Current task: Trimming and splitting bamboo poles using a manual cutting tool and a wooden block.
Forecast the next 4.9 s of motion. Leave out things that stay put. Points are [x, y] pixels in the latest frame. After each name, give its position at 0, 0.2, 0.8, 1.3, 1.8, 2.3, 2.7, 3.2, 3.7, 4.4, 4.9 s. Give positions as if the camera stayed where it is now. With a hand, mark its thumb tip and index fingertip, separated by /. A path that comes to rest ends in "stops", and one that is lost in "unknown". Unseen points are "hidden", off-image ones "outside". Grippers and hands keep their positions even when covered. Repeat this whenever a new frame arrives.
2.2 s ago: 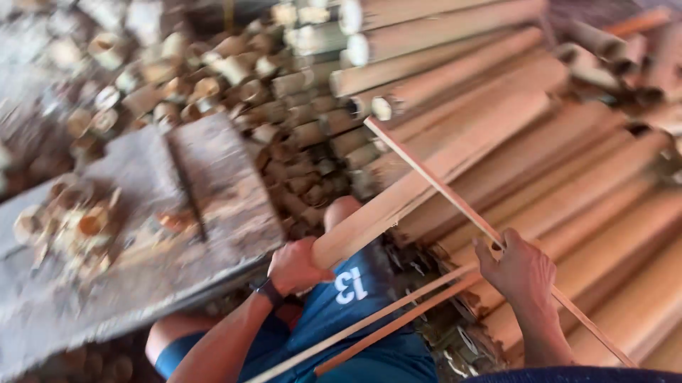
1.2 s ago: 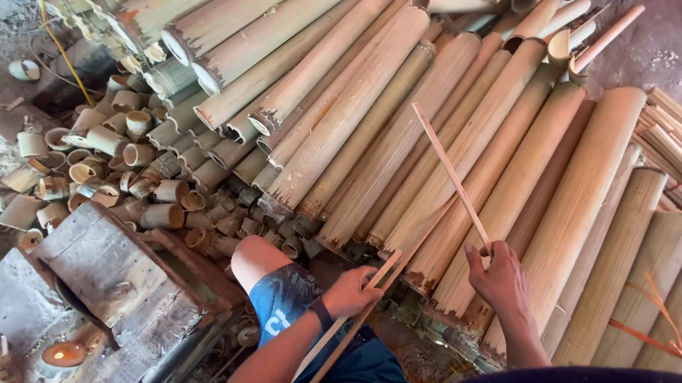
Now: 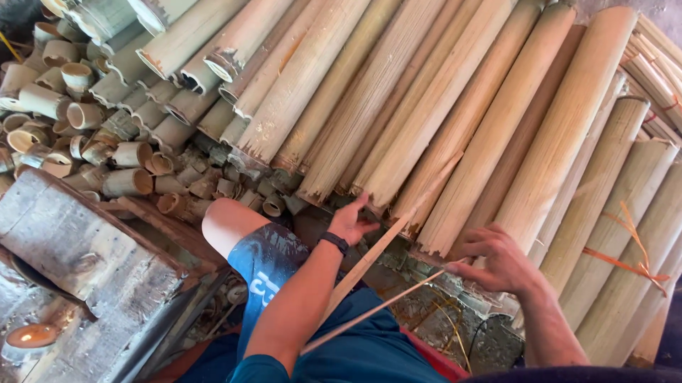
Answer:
thick tan bamboo pole: [440, 90] [436, 84] [359, 152] [329, 196] [325, 207] [335, 207] [328, 199] [294, 143] [254, 130] [223, 149] [214, 148]
thin bamboo measuring strip: [426, 281] [433, 259] [421, 241] [406, 252] stops
thin orange bamboo measuring strip: [386, 243] [386, 243] [386, 243] [390, 202] [409, 173] [356, 189] [335, 176] [266, 150] [239, 148] [203, 146] [203, 145]
left hand: [364, 194]/[367, 198] [355, 177]/[359, 179] [236, 262]/[219, 228] [226, 305]/[203, 270] [234, 330]/[211, 290] [228, 311]/[218, 299] [217, 294]/[204, 283] [231, 367]/[222, 353] [8, 293]/outside [176, 239]/[119, 225] [164, 237]/[108, 223]
right hand: [450, 266]/[457, 259] [410, 279]/[418, 269] [372, 257]/[380, 249] [374, 232]/[368, 226] [396, 202]/[393, 185] [342, 217]/[332, 200] [368, 178]/[351, 153] [300, 171]/[265, 138] [259, 162]/[218, 131] [243, 165]/[207, 129] [237, 166]/[208, 129]

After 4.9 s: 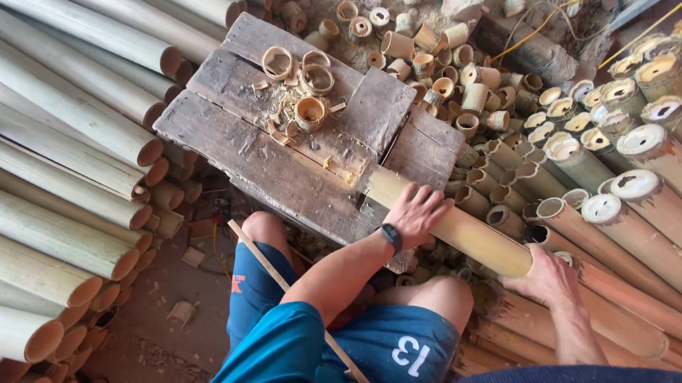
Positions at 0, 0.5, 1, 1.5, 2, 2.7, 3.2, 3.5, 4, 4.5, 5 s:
thick tan bamboo pole: [511, 259] [506, 260] [505, 278] [478, 316] [478, 317] [498, 349] [512, 351] [496, 318] [473, 268] [509, 282] [507, 269]
thin orange bamboo measuring strip: [513, 249] [511, 247] [500, 276] [487, 307] [478, 297] [500, 343] [514, 343] [504, 311] [489, 262] [514, 268] [513, 254]
cut bamboo end ring: hidden [360, 181] [360, 181] [366, 151] hidden hidden hidden hidden hidden hidden hidden
left hand: [434, 237]/[456, 201] [436, 246]/[453, 205] [417, 220]/[409, 190] [351, 145]/[350, 142] [396, 243]/[388, 222] [383, 249]/[378, 249] [411, 259]/[406, 246] [472, 279]/[468, 241] [476, 247]/[474, 224] [440, 254]/[435, 251] [432, 245]/[451, 207]
right hand: [506, 288]/[530, 253] [506, 289]/[528, 253] [503, 303]/[526, 272] [482, 346]/[515, 312] [510, 322]/[514, 318] [497, 341]/[504, 326] outside unknown

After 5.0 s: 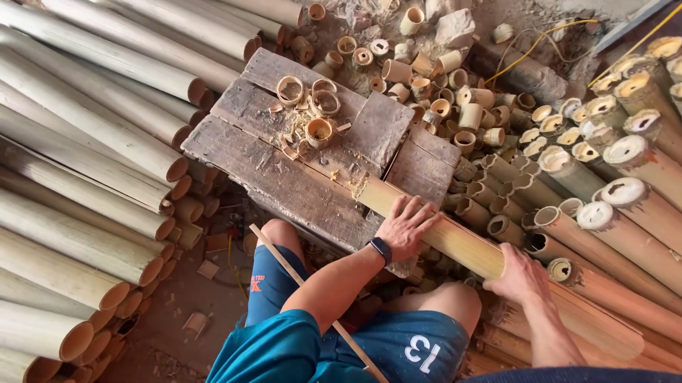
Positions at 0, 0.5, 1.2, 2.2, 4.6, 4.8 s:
thick tan bamboo pole: [496, 266] [466, 240] [474, 247] [473, 278] hidden hidden
thin orange bamboo measuring strip: [501, 252] [479, 227] [483, 235] [485, 263] hidden [511, 350]
long pale bamboo strip: [320, 305] [320, 305] [320, 305] [320, 305] [320, 305] [322, 327]
left hand: [425, 245]/[441, 208] [424, 244]/[436, 201] [420, 243]/[430, 205] [406, 240]/[389, 198] [340, 291]/[352, 259] [329, 345]/[340, 331]
right hand: [486, 285]/[502, 247] [481, 272]/[503, 240] [476, 273]/[499, 246] [478, 302]/[501, 269] unknown

